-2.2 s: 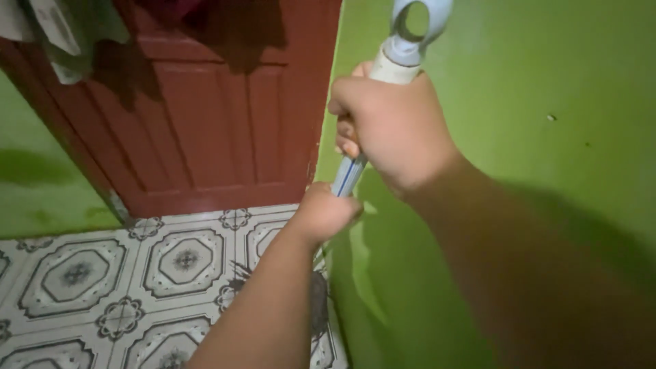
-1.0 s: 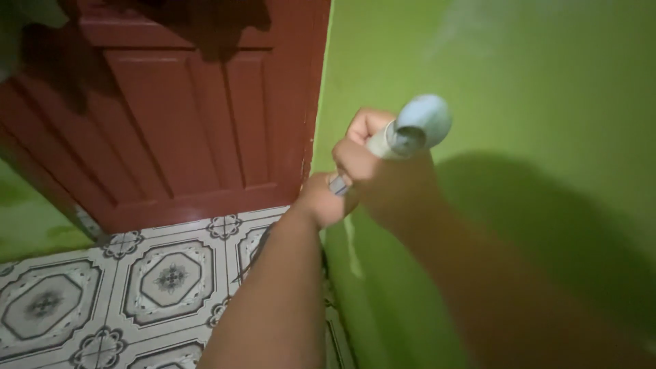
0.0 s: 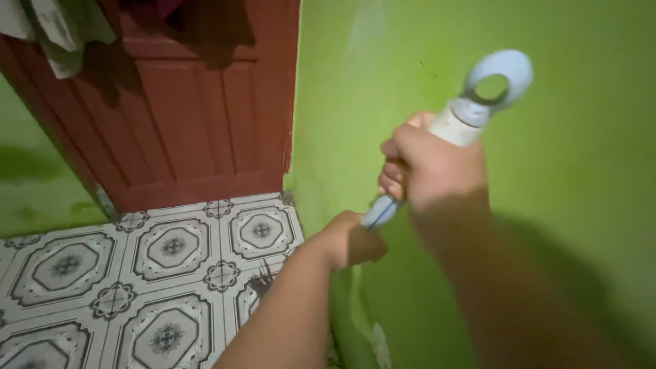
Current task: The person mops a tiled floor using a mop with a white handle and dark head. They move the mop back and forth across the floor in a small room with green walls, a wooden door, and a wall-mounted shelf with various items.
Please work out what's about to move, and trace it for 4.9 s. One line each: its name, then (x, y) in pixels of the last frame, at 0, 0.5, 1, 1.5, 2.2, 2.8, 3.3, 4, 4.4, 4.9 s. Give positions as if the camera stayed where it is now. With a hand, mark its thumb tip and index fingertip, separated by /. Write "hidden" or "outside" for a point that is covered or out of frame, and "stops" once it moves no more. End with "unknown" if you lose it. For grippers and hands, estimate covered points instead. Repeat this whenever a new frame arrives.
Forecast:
mop with white handle and dark head: (377, 213) (349, 248) (350, 281) (345, 310) (319, 244) (305, 231) (268, 286) (206, 308) (224, 243) (221, 247)
left hand: (370, 252)/(375, 248) (355, 271)/(346, 261) (354, 297)/(358, 282) (348, 322)/(341, 321) (339, 258)/(330, 258) (316, 255)/(317, 245) (287, 314)/(292, 290) (263, 295)/(269, 284) (255, 256)/(258, 249) (254, 262)/(256, 251)
right hand: (383, 149)/(410, 153) (354, 190)/(370, 201) (361, 253)/(378, 274) (362, 251)/(390, 278) (327, 201)/(333, 210) (296, 204)/(309, 214) (236, 234)/(261, 247) (217, 268)/(219, 274) (203, 224)/(212, 232) (193, 231)/(204, 238)

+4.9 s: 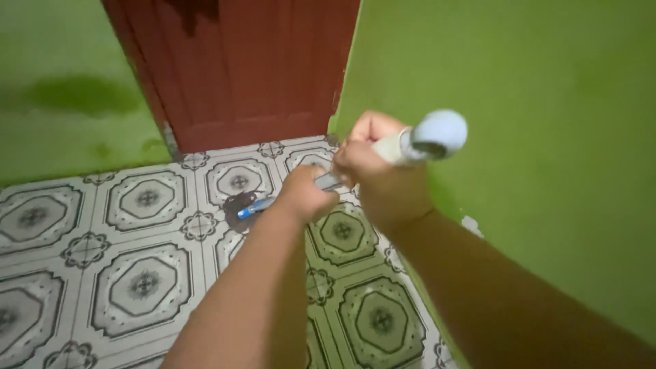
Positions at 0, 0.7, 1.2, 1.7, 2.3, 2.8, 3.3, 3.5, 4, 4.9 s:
mop with white handle and dark head: (327, 181) (315, 213) (265, 220) (245, 197) (227, 186) (221, 196) (209, 183) (210, 190) (123, 180) (78, 189)
left hand: (339, 202)/(334, 193) (324, 237)/(323, 226) (279, 236)/(268, 229) (289, 192)/(287, 190) (250, 209)/(248, 202) (256, 239)/(254, 228) (236, 222)/(240, 215) (235, 215)/(244, 213) (196, 187)/(202, 185) (149, 214)/(150, 220)
right hand: (340, 153)/(354, 159) (320, 149)/(347, 157) (259, 164)/(291, 180) (224, 169)/(229, 174) (172, 118)/(180, 133) (150, 118)/(172, 128) (140, 64)/(176, 79) (166, 109)/(177, 123) (47, 137)/(49, 151) outside

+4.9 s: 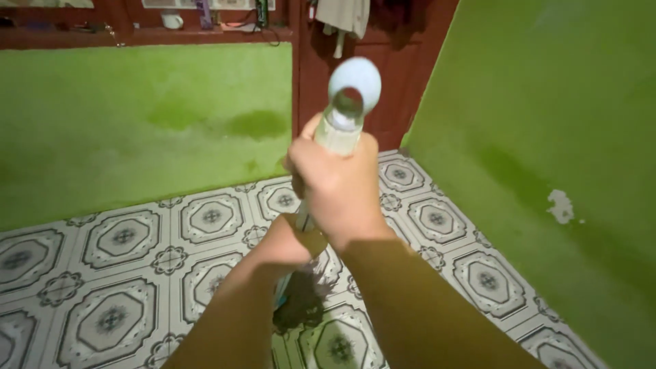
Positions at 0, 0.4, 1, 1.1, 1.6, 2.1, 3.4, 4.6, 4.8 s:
mop with white handle and dark head: (304, 217) (313, 202) (261, 173) (256, 166) (268, 192) (241, 204) (236, 179) (159, 200) (156, 204)
left hand: (318, 240)/(321, 244) (315, 231)/(320, 228) (292, 216)/(287, 213) (287, 219)/(283, 215) (291, 216)/(283, 210) (276, 227)/(274, 226) (244, 209)/(252, 211) (189, 218)/(189, 227) (196, 214)/(192, 224)
right hand: (288, 153)/(298, 161) (306, 138)/(308, 150) (240, 120)/(241, 123) (223, 118)/(224, 122) (247, 148)/(247, 152) (204, 118)/(208, 131) (209, 121)/(220, 122) (112, 155)/(115, 168) (111, 167)/(113, 182)

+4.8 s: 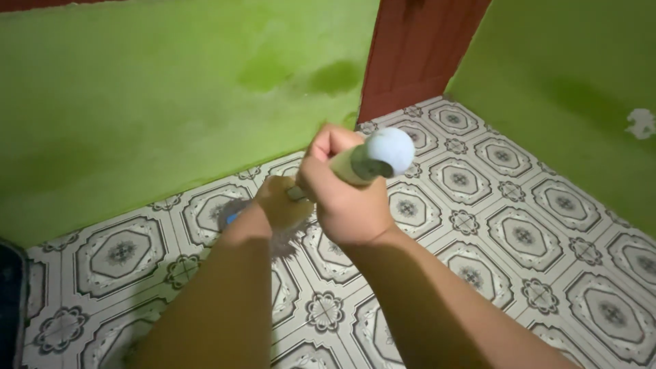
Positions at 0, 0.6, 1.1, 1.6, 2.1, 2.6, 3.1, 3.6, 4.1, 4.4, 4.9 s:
mop with white handle and dark head: (296, 193) (291, 163) (247, 188) (202, 166) (194, 169) (187, 190) (150, 263) (175, 265) (167, 296) (174, 341) outside
left hand: (304, 198)/(299, 208) (293, 195)/(299, 189) (258, 221)/(256, 218) (232, 199)/(230, 196) (219, 191)/(215, 192) (216, 233)/(220, 235) (187, 272)/(183, 277) (211, 283)/(212, 275) (205, 305)/(202, 307) (209, 308)/(202, 312) (258, 359)/(250, 360)
right hand: (306, 160)/(320, 177) (290, 97)/(310, 105) (218, 106)/(236, 117) (146, 81)/(169, 95) (153, 118)/(167, 123) (123, 121)/(162, 116) (74, 205)/(94, 218) (98, 226)/(116, 242) (60, 230)/(103, 244) (92, 310)/(114, 334) outside

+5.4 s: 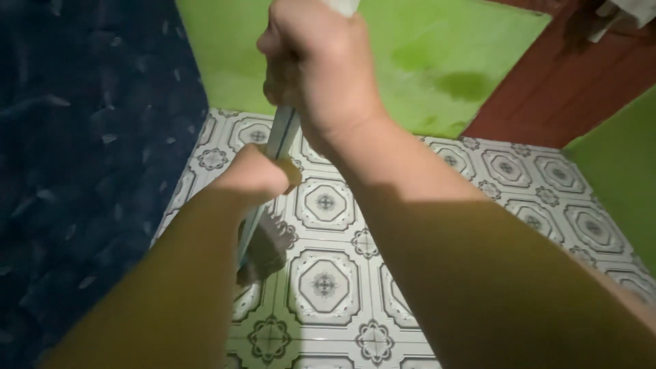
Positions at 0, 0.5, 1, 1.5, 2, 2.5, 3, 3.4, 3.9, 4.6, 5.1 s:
mop with white handle and dark head: (281, 138) (269, 147) (311, 177) (361, 175) (326, 196) (321, 221) (400, 190) (475, 175) (443, 179) (447, 172) (500, 191)
left hand: (287, 177)/(281, 176) (275, 180)/(271, 175) (305, 188)/(313, 191) (349, 205)/(342, 199) (317, 219)/(316, 212) (318, 221)/(321, 229) (382, 215)/(379, 206) (438, 207)/(442, 203) (419, 213)/(421, 210) (435, 201)/(431, 201) (467, 215)/(462, 216)
right hand: (271, 37)/(311, 54) (256, 48)/(268, 63) (323, 134)/(335, 147) (394, 99)/(419, 102) (342, 136)/(368, 148) (343, 201)/(371, 213) (443, 132)/(471, 141) (517, 105)/(551, 117) (480, 122)/(511, 126) (488, 139)/(519, 151) (565, 151)/(600, 158)

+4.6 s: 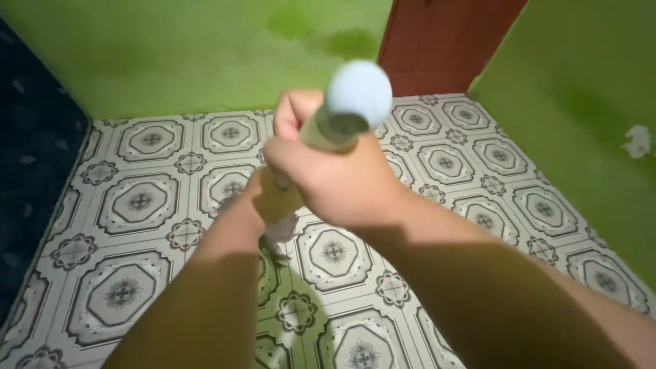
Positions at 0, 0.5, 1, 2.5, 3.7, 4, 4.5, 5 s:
mop with white handle and dark head: (282, 180) (348, 188) (382, 185) (445, 158) (444, 156) (435, 163) (473, 189) (533, 194)
left hand: (306, 206)/(304, 206) (348, 211)/(345, 213) (371, 213)/(369, 207) (423, 194)/(419, 187) (422, 184)/(420, 173) (427, 178)/(422, 180) (447, 213)/(445, 209) (494, 224)/(493, 213)
right hand: (268, 147)/(294, 157) (355, 144)/(385, 148) (398, 127)/(423, 137) (477, 100)/(502, 103) (479, 119)/(504, 126) (469, 124)/(494, 135) (531, 163)/(565, 166) (581, 139)/(627, 146)

